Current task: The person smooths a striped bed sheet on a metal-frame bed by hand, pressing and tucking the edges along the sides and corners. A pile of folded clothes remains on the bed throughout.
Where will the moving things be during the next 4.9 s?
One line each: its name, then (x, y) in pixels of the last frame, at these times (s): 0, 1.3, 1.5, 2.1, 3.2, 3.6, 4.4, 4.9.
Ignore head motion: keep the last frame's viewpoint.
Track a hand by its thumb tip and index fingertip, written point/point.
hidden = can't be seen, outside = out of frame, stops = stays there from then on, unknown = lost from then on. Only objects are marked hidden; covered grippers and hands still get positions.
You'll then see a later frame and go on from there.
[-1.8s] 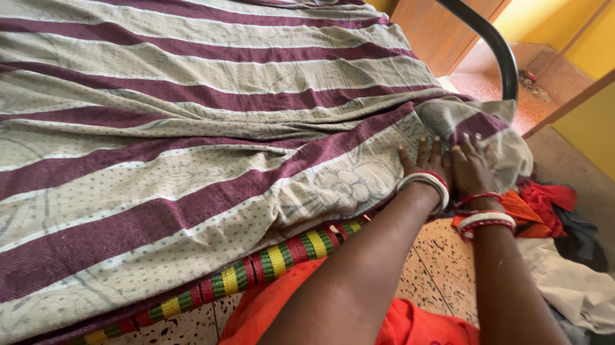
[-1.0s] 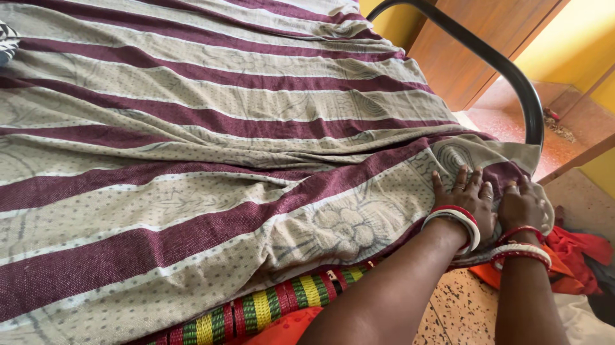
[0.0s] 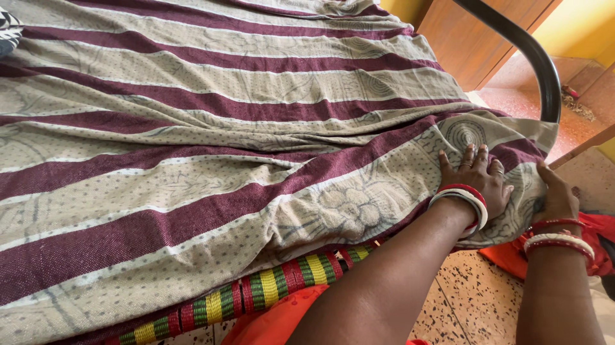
maroon and beige striped bed sheet: (250, 139) (237, 140) (237, 133) (230, 126) (231, 132) (236, 132) (230, 131) (233, 129)
left hand: (509, 188)/(492, 156) (477, 225)/(461, 190) (458, 231)/(462, 193) (452, 230)/(456, 183) (452, 204)/(444, 171) (435, 242)/(433, 175) (375, 184)/(383, 177) (318, 169)/(310, 138)
right hand: (543, 163)/(535, 165) (516, 194)/(524, 199) (510, 195)/(518, 200) (480, 221)/(510, 173) (471, 197)/(469, 174) (428, 221)/(443, 171) (431, 202)/(421, 169) (382, 193)/(380, 170)

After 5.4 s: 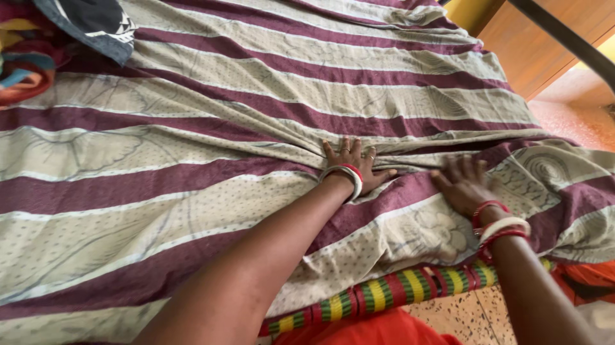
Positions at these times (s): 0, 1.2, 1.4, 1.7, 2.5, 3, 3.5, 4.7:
maroon and beige striped bed sheet: (298, 134) (318, 125) (332, 132) (349, 140) (334, 109) (356, 112) (345, 95) (345, 97)
left hand: (392, 175)/(371, 147) (416, 146)/(398, 124) (415, 135)/(395, 112) (418, 131)/(397, 110) (409, 119)/(381, 106) (407, 116)/(379, 105) (414, 115)/(386, 102) (464, 113)/(439, 100)
right hand: (433, 176)/(447, 153) (432, 144)/(446, 119) (435, 135)/(441, 116) (436, 121)/(439, 104) (449, 120)/(456, 102) (448, 116)/(458, 98) (455, 116)/(464, 98) (503, 104)/(505, 114)

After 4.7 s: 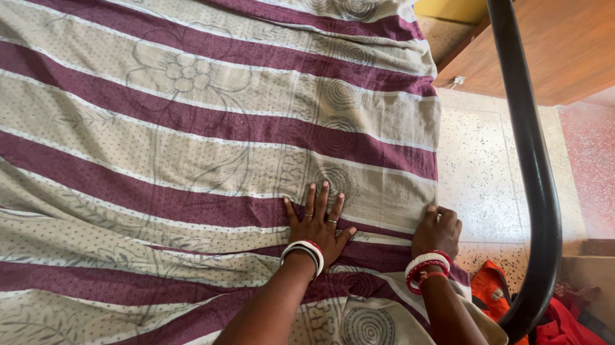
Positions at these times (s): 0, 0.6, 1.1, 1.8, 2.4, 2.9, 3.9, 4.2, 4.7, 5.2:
maroon and beige striped bed sheet: (221, 168) (221, 183) (214, 198) (185, 228) (170, 238) (162, 242) (152, 243) (135, 255) (108, 259) (76, 275)
left hand: (354, 229)/(341, 192) (354, 295)/(341, 258) (337, 292)/(335, 270) (336, 340)/(340, 316) (329, 339)/(329, 317) outside outside/(309, 330) outside outside outside
right hand: (433, 207)/(437, 214) (425, 259)/(425, 244) (397, 303)/(402, 273) outside/(418, 335) (407, 342)/(407, 308) outside outside outside outside outside

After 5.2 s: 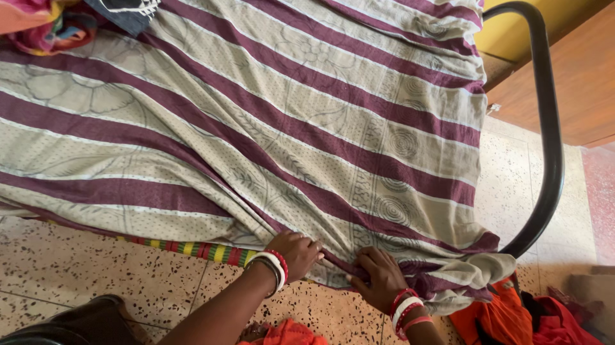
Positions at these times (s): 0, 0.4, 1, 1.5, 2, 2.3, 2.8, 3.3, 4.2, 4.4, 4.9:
maroon and beige striped bed sheet: (279, 134) (274, 141) (280, 138) (298, 137) (297, 146) (301, 143) (299, 149) (295, 148) stops
left hand: (319, 257)/(315, 246) (332, 259)/(335, 241) (348, 252)/(357, 245) (434, 273)/(450, 241) (439, 274)/(442, 239) (442, 253)/(445, 235) (450, 245)/(445, 223) (454, 244)/(446, 221) (448, 261)/(453, 228) (401, 278)/(414, 234) (373, 259)/(401, 230)
right hand: (352, 280)/(356, 263) (409, 280)/(403, 259) (446, 296)/(443, 286) (483, 298)/(513, 294) (499, 300)/(500, 303) (473, 297)/(496, 297) (461, 279)/(477, 270) (475, 259)/(469, 255) (479, 246)/(468, 235) (472, 257)/(464, 248) (456, 273)/(448, 257)

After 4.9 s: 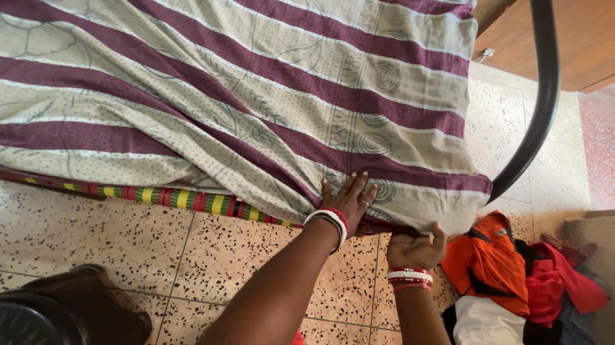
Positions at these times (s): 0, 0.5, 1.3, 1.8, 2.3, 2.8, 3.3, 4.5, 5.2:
maroon and beige striped bed sheet: (259, 105) (258, 109) (247, 106) (240, 104) (241, 106) (242, 102) (233, 102) (222, 103) (224, 101)
left hand: (348, 216)/(376, 185) (346, 223)/(375, 190) (354, 205)/(357, 180) (325, 220)/(323, 173) (313, 219)/(296, 178) (255, 192)/(261, 184) (245, 188)/(251, 177) (184, 184)/(197, 169) (170, 187)/(158, 170)
right hand: (432, 226)/(425, 210) (402, 231)/(403, 226) (378, 234)/(376, 236) (379, 194)/(373, 209) (379, 201)/(374, 206) (370, 205)/(429, 230) (288, 218)/(290, 204) (256, 199)/(254, 196) (249, 200)/(251, 172)

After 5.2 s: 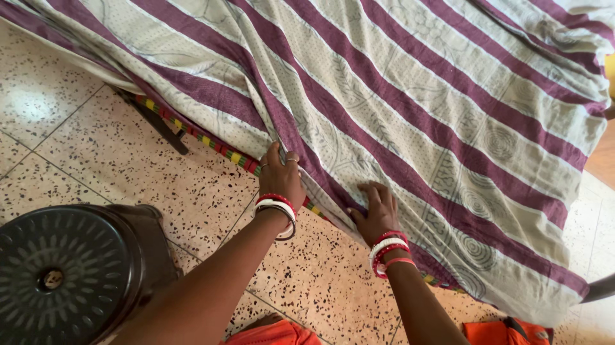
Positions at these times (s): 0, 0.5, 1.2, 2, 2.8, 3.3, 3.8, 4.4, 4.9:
maroon and beige striped bed sheet: (370, 120) (363, 105) (341, 81) (324, 67) (319, 65) (319, 67) (316, 68) (327, 71) (350, 91)
left hand: (296, 174)/(292, 156) (278, 169)/(280, 155) (273, 168)/(284, 157) (250, 162)/(251, 156) (255, 157)/(260, 145) (251, 172)/(253, 166) (268, 166)/(262, 159) (294, 139)/(294, 131) (337, 159)/(343, 142)
right hand: (349, 210)/(361, 186) (350, 212)/(360, 189) (308, 186)/(307, 173) (278, 158)/(289, 138) (274, 159)/(278, 144) (272, 166)/(284, 135) (274, 151)/(287, 143) (317, 134)/(326, 123) (396, 173)/(410, 157)

